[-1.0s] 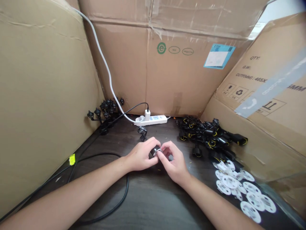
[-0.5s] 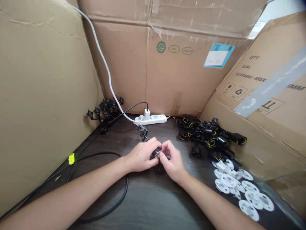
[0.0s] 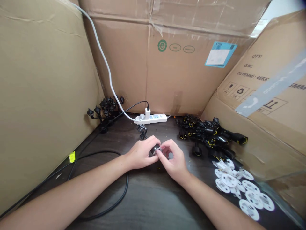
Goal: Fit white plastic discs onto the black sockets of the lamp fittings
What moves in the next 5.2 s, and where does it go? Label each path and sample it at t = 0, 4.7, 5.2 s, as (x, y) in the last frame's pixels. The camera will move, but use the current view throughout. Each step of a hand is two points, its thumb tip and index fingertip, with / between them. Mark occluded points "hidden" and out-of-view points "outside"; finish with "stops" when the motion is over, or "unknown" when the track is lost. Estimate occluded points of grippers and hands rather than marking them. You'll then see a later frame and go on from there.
right hand: (159, 151)/(161, 151) (175, 162)/(176, 168) (160, 150)/(161, 153)

